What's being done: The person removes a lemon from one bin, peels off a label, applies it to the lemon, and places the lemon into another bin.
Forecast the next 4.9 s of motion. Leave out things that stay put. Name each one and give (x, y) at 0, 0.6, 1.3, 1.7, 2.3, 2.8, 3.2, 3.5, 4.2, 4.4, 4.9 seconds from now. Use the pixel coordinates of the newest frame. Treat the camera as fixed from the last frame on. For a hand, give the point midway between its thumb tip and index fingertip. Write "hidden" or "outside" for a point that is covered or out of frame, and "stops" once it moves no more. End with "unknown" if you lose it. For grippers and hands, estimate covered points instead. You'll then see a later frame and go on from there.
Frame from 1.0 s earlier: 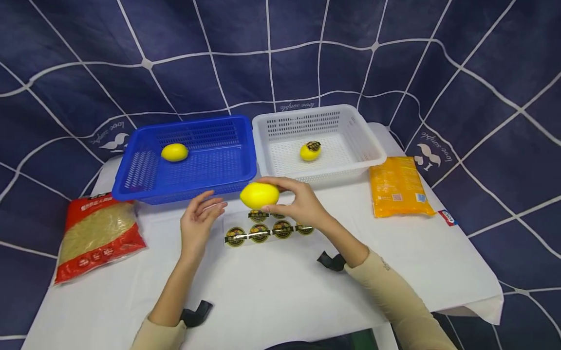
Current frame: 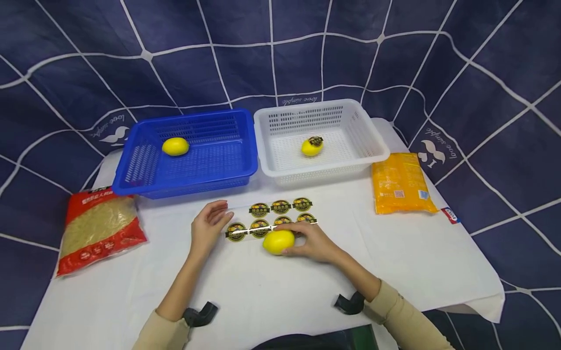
black and gold label: (259, 209) (259, 209) (259, 209) (259, 209) (259, 209) (257, 209) (257, 209) (258, 210) (259, 201) (265, 199) (281, 201)
right hand: (275, 244) (275, 241) (275, 217) (261, 207) (260, 209) (253, 204) (252, 205) (254, 204) (260, 200) (269, 196) (290, 199)

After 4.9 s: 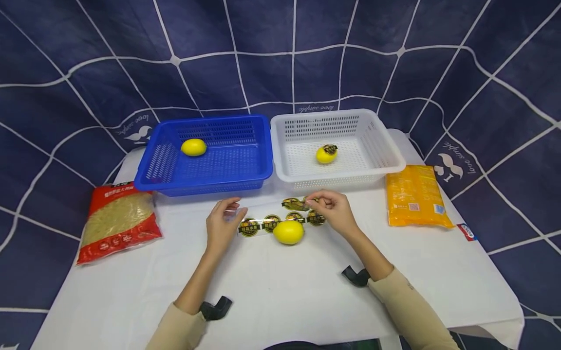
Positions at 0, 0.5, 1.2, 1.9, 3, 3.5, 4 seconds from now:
black and gold label: (295, 205) (301, 224) (292, 233) (291, 234) stops
left hand: (239, 206) (284, 228) (285, 232) (286, 233) (285, 233) (284, 228) (281, 228)
right hand: (304, 203) (306, 219) (293, 227) (289, 226) (288, 235) (293, 233) (295, 229)

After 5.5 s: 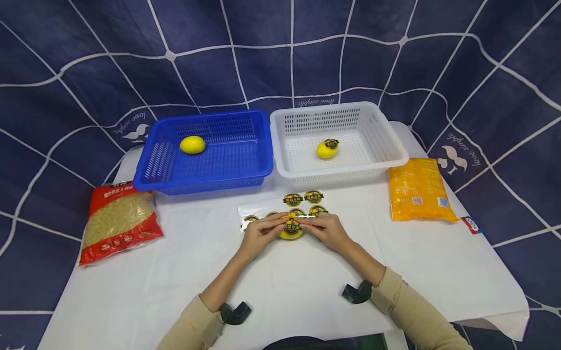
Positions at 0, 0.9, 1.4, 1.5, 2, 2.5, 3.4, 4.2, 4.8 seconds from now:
yellow lemon: (291, 228) (284, 234) (284, 236) (284, 236) (276, 205) (310, 134) (329, 149) (324, 146) (324, 148)
black and gold label: (292, 227) (284, 234) (284, 237) (284, 237) (277, 204) (314, 132) (334, 148) (327, 144) (325, 145)
left hand: (283, 226) (282, 236) (281, 240) (280, 240) (272, 206) (308, 132) (331, 148) (323, 144) (322, 146)
right hand: (296, 227) (351, 180) (374, 161) (373, 160) stops

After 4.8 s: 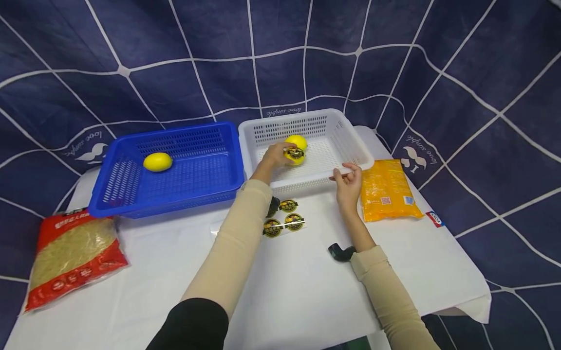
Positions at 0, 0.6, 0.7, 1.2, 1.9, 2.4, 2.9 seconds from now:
left hand: (293, 154) (298, 152) (298, 152) (289, 139) (150, 173) (129, 201) (134, 202)
right hand: (339, 166) (338, 166) (338, 166) (338, 166) (318, 161) (220, 104) (142, 96)

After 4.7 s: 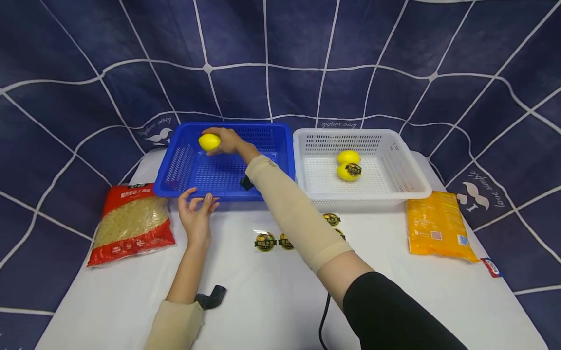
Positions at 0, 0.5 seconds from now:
yellow lemon: (209, 142) (208, 125)
right hand: (198, 142) (191, 124)

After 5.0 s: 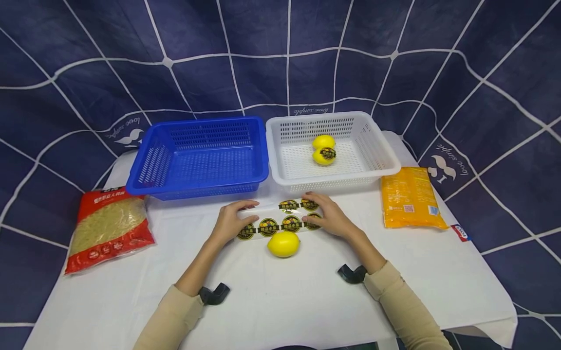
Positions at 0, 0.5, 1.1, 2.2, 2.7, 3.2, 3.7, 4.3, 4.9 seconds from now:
black and gold label: (288, 206) (295, 208) (295, 210) (295, 211) (293, 205) (297, 202) (299, 209) (301, 211) (295, 217)
left hand: (254, 212) (256, 212) (258, 212) (257, 211) (255, 210) (251, 209) (245, 208) (280, 241) (280, 237)

